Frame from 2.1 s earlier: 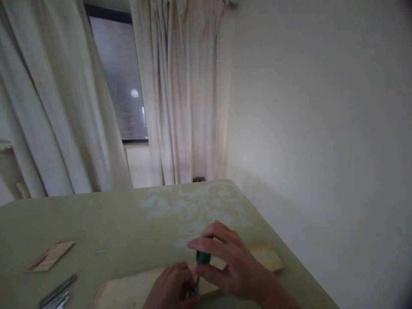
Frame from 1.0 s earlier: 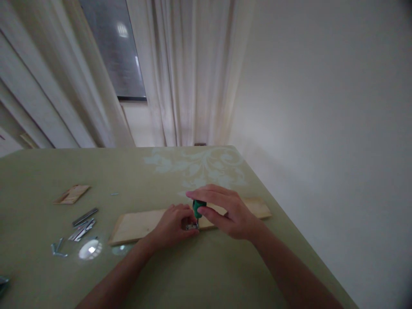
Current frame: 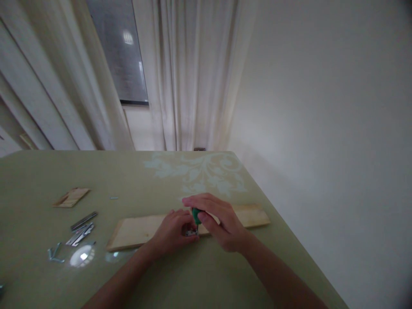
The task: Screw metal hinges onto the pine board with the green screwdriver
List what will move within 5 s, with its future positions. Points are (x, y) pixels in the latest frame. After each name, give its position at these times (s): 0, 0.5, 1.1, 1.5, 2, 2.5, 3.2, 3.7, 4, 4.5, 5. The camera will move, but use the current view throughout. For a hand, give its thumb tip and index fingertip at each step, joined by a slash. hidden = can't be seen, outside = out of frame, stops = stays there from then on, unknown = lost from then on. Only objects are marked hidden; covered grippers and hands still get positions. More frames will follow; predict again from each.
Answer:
green-handled screwdriver: (197, 218) (200, 212) (202, 212) (205, 215) (203, 215) (204, 214) (203, 212) (207, 213) (199, 213) (200, 209) (204, 210)
left hand: (196, 235)/(192, 232) (197, 240)/(193, 230) (195, 236)/(191, 233) (195, 236)/(192, 232) (194, 236)/(192, 232) (194, 235)/(192, 231) (195, 234)/(191, 232) (196, 235)/(191, 232) (201, 239)/(198, 207) (202, 213)/(199, 212) (203, 212)/(205, 205)
right hand: (201, 217)/(186, 206) (202, 209)/(192, 191) (207, 211)/(195, 196) (201, 206)/(207, 202) (200, 211)/(196, 202) (196, 217)/(194, 204) (194, 219)/(187, 202) (197, 213)/(194, 202) (197, 208)/(190, 191) (197, 212)/(188, 194) (195, 216)/(195, 197)

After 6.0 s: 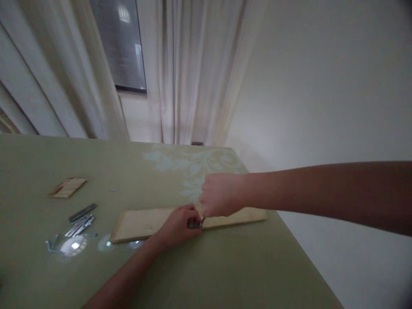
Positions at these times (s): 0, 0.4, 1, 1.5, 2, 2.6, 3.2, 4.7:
green-handled screwdriver: (205, 214) (205, 210) (217, 205) (212, 212) (210, 210) (210, 211) (208, 207) (204, 215)
left hand: (198, 231)/(196, 229) (205, 224)/(202, 228) (207, 225)/(205, 230) (205, 223)/(205, 228) stops
right hand: (212, 210)/(217, 211) (207, 210)/(209, 198) (211, 212)/(223, 203) (214, 210)/(216, 209) (213, 208)/(218, 211) (213, 206)/(215, 207) (209, 210)/(211, 201) (204, 216)/(211, 220)

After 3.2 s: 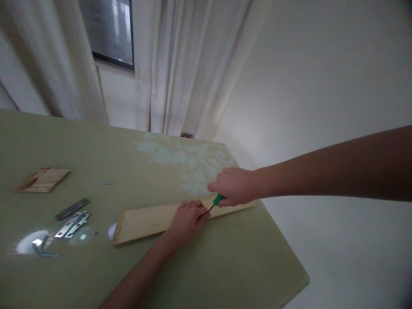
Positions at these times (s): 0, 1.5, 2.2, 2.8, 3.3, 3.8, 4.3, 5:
green-handled screwdriver: (217, 202) (216, 209) (215, 210) (213, 210) (217, 202) (216, 201) (220, 208) (218, 208)
right hand: (219, 205)/(219, 196) (217, 211)/(221, 214) (218, 212)/(222, 215) (219, 213)/(216, 211) (218, 205)/(220, 201) (219, 203)/(219, 200) (222, 211)/(223, 215) (220, 209)/(223, 212)

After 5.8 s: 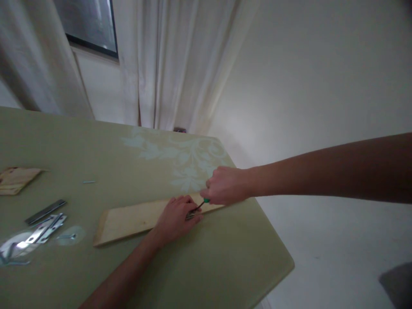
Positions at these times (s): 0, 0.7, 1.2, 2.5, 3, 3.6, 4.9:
right hand: (210, 201)/(212, 199) (212, 204)/(213, 203) (208, 208)/(212, 209) (206, 204)/(206, 199) (214, 197)/(211, 198) stops

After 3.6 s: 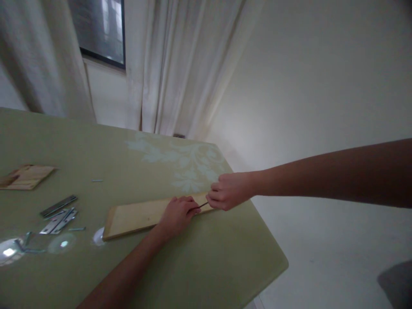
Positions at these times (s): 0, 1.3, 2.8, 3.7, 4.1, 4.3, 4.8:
green-handled screwdriver: (210, 202) (207, 199) (210, 200) (204, 199) (207, 199) (206, 201) (206, 195)
left hand: (198, 208)/(197, 213) (198, 209)/(198, 214) (198, 208)/(198, 214) (195, 217)/(196, 210) (197, 208)/(197, 213) stops
right hand: (214, 198)/(213, 199) (214, 197)/(211, 198) (215, 200)/(213, 200) (208, 197)/(212, 196) (208, 202)/(208, 196) (207, 202)/(209, 205) (206, 199)/(206, 192)

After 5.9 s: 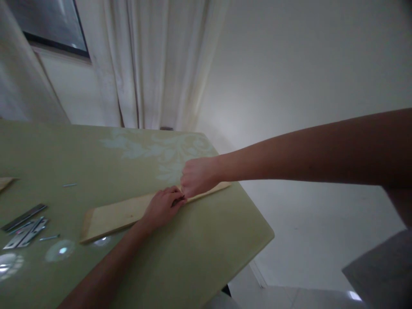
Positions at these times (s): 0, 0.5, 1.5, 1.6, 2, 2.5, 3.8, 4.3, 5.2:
green-handled screwdriver: (185, 191) (188, 191) (189, 187) (189, 187) (188, 183) (189, 174) (221, 163) (208, 183) (183, 206)
left hand: (185, 199)/(185, 201) (185, 197)/(185, 203) (184, 204)/(185, 200) (184, 206)/(185, 199) (181, 205)/(183, 200) (184, 200)/(184, 202) (174, 206)/(172, 203) (169, 216)/(165, 222) (167, 209)/(170, 207)

